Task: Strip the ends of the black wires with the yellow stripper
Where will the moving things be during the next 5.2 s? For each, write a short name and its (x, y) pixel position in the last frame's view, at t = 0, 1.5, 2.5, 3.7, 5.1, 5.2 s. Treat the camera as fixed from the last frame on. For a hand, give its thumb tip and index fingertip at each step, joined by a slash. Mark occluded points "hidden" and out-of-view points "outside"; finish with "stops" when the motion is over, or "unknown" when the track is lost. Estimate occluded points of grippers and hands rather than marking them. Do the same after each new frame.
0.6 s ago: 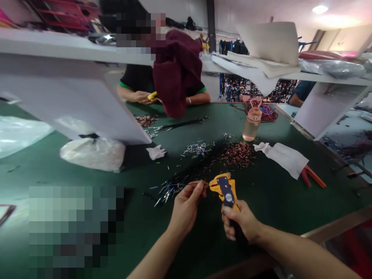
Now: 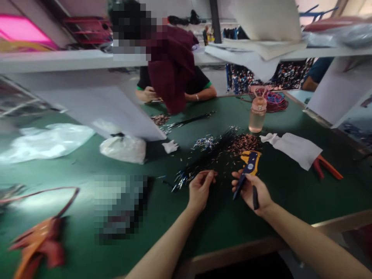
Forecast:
yellow and blue wire stripper: (250, 166) (236, 176) (224, 174) (227, 176) (222, 176) (224, 173)
thin black wire with blue tip: (189, 174) (199, 182) (181, 185) (179, 191) (180, 195) (180, 194)
left hand: (215, 171)/(214, 176) (225, 182)/(221, 183) (208, 174)/(213, 180) (206, 179)/(211, 182) (210, 181)/(214, 185) (210, 181)/(214, 184)
right hand: (243, 176)/(240, 173) (227, 193)/(228, 183) (217, 190)/(218, 187) (218, 191)/(217, 186) (213, 186)/(224, 200) (215, 183)/(224, 195)

